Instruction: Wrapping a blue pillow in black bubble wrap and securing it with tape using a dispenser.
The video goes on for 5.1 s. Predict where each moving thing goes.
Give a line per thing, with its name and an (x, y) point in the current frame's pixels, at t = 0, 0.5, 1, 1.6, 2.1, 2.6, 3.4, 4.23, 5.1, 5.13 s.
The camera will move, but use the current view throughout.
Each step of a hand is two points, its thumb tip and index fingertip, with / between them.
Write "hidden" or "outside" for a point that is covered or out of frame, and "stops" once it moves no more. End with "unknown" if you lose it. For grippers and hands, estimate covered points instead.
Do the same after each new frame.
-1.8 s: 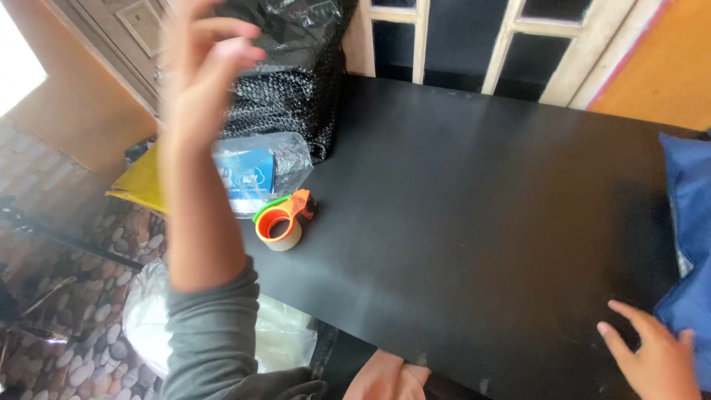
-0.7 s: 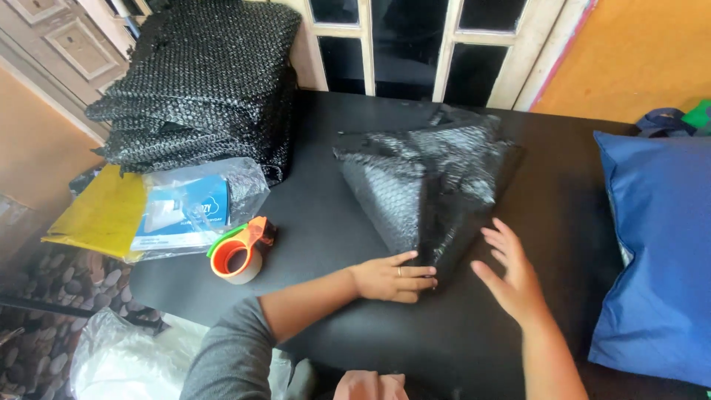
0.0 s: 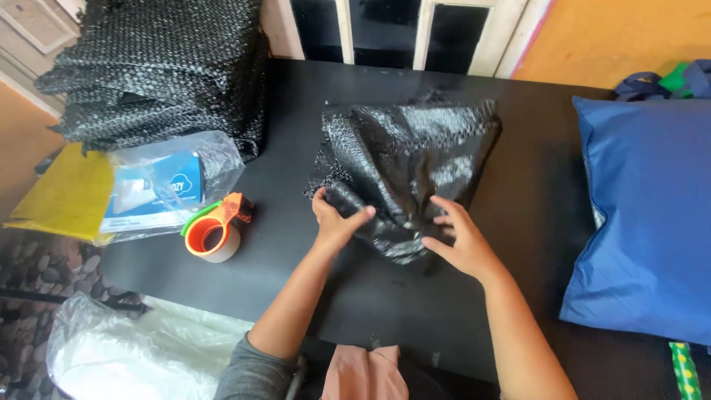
black bubble wrap sheet: (405, 172) (396, 198) (372, 203) (445, 162) (439, 178) (437, 185) (390, 167) (315, 196) (345, 204) (345, 203)
left hand: (373, 212)/(323, 190) (322, 232)/(275, 208) (279, 203)/(264, 177) (390, 192)/(369, 165) (369, 193)/(350, 164) (475, 277)/(471, 238) (261, 94)/(269, 94) (92, 219)/(57, 202) (239, 188)/(247, 153) (238, 191)/(249, 151)
right hand: (422, 244)/(434, 199) (504, 213)/(542, 149) (505, 206)/(504, 185) (504, 207)/(512, 195) (507, 200)/(522, 193) (480, 215)/(486, 209) (524, 207)/(522, 189) (469, 208)/(475, 179) (487, 225)/(504, 207) (494, 224)/(512, 208)

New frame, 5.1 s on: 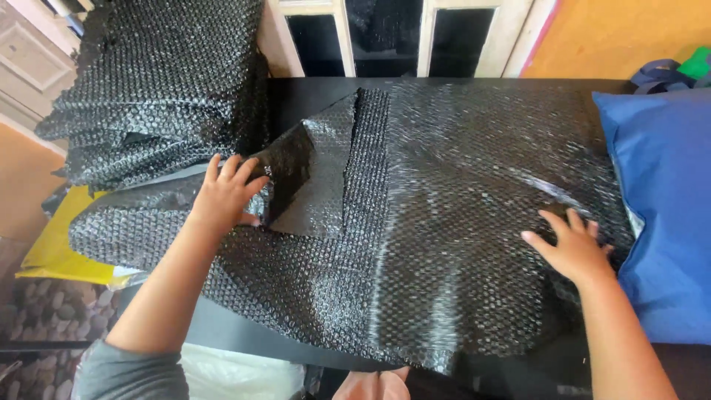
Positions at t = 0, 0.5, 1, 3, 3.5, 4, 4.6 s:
black bubble wrap sheet: (367, 222) (372, 217) (352, 197) (345, 200) (345, 200) (345, 200) (351, 332)
blue pillow: (670, 213) (670, 213) (670, 213) (670, 213) (659, 214) (579, 179) (418, 217)
left hand: (252, 218)/(260, 177) (236, 194)/(240, 181) (91, 74)/(105, 73) outside (567, 234)/(526, 198) (361, 176)/(360, 176) (256, 214)/(251, 200)
right hand: (526, 231)/(542, 211) (565, 220)/(585, 220) (557, 224)/(596, 217) (604, 246)/(601, 239) unknown

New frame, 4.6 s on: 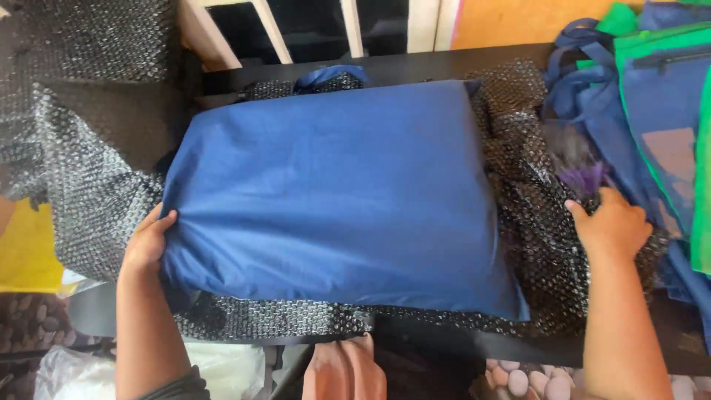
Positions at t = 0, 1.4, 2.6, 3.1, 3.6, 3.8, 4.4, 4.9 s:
black bubble wrap sheet: (267, 314) (256, 228) (225, 212) (225, 212) (221, 242) (226, 237) (211, 256) (313, 231)
blue pillow: (339, 200) (494, 200) (470, 199) (439, 195) stops
left hand: (175, 213)/(174, 199) (296, 153)/(281, 149) (303, 212)/(294, 183) (188, 261)/(165, 252) (176, 285)/(142, 280) (174, 283)/(150, 282) (194, 251)/(201, 226) (388, 293)/(388, 263)
right hand: (569, 202)/(603, 192) (623, 204)/(661, 158) (669, 208)/(662, 226) (536, 233)/(567, 199) (385, 277)/(379, 264) (396, 271)/(389, 262) (391, 282)/(393, 264) (370, 236)/(365, 212)

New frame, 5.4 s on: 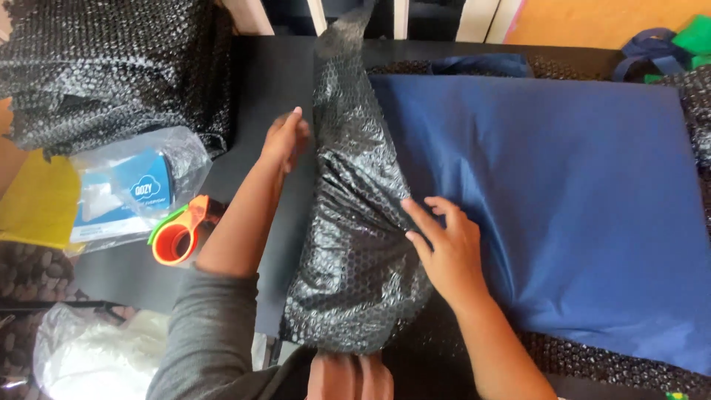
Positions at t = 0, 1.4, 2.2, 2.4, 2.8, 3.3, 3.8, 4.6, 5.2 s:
black bubble wrap sheet: (355, 211) (364, 200) (706, 210) (690, 214) (652, 180) (684, 182) (695, 211) (448, 205) (409, 197)
left hand: (300, 110)/(304, 119) (394, 230)/(384, 170) (320, 205)/(297, 149) (322, 205)/(301, 149) (321, 211)/(302, 152) (323, 208)/(305, 150) (328, 206)/(307, 150) (278, 155)/(316, 167) (309, 160)/(291, 162)
right hand: (411, 231)/(407, 200) (659, 262)/(675, 245) (615, 206)/(610, 207) outside (689, 121)/outside outside outside (285, 258)/(284, 227) (324, 396)/(295, 328)

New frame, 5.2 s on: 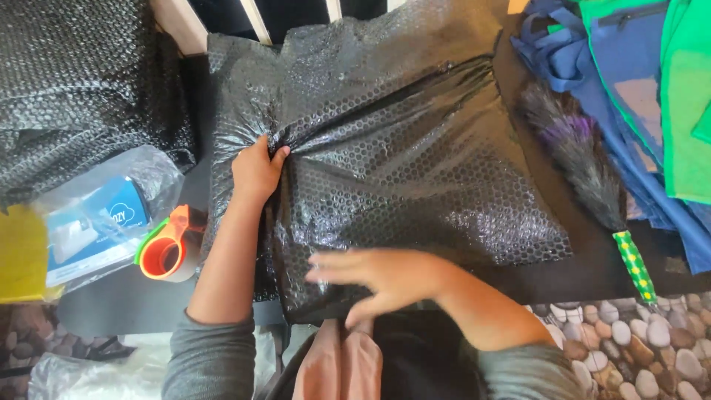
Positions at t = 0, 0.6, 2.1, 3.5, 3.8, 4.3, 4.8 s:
black bubble wrap sheet: (383, 161) (371, 162) (370, 144) (380, 158) (376, 155) (370, 154) (377, 151)
blue pillow: hidden hidden (365, 20) (328, 45) stops
left hand: (285, 147)/(268, 153) (274, 156)/(255, 144) (274, 145)/(257, 149) (269, 146)/(251, 112) (276, 168)/(279, 155) (278, 217)/(271, 188) (284, 234)/(295, 209)
right hand: (351, 326)/(310, 277) (502, 253)/(513, 245) (440, 65)/(447, 63) (350, 226)/(341, 191) (346, 263)/(331, 204) (343, 255)/(311, 216) (339, 254)/(317, 216)

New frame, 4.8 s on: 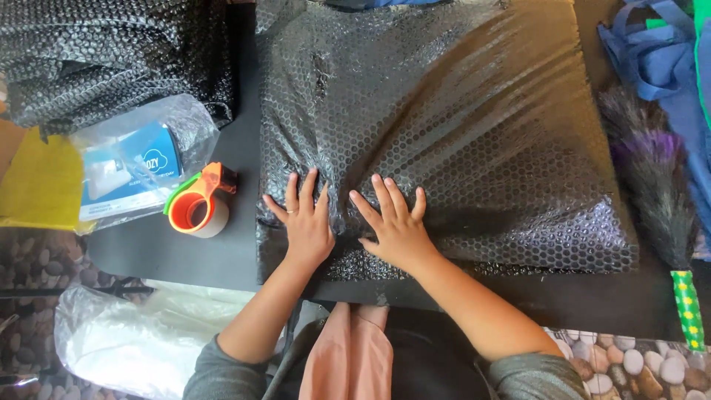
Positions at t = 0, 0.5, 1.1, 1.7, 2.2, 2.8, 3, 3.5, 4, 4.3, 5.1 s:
black bubble wrap sheet: (433, 136) (447, 102) (441, 107) (446, 117) stops
orange tape dispenser: (199, 202) (199, 202) (199, 202) (199, 202) (198, 210) (345, 250) (397, 258) (404, 265) (403, 258) (402, 258) (401, 252)
feather duster with green handle: (660, 200) (660, 200) (660, 200) (660, 200) (669, 205) (645, 131) (634, 155) stops
left hand: (315, 208)/(330, 184) (327, 155)/(339, 130) (351, 222)/(341, 189) (239, 223)/(214, 201) (210, 231)/(174, 209) (337, 289)/(330, 239) (402, 301)/(383, 239) (410, 308)/(387, 242) (404, 298)/(380, 259) (397, 293)/(395, 293) (402, 290)/(388, 285)
right hand: (367, 237)/(353, 195) (364, 195)/(359, 133) (362, 189)/(354, 150) (407, 229)/(410, 177) (677, 300)/(697, 284) (615, 174)/(621, 168) (461, 241)/(466, 205) (417, 248)/(420, 218) (421, 240)/(425, 243) (413, 235)/(424, 239) (413, 240)/(431, 247)

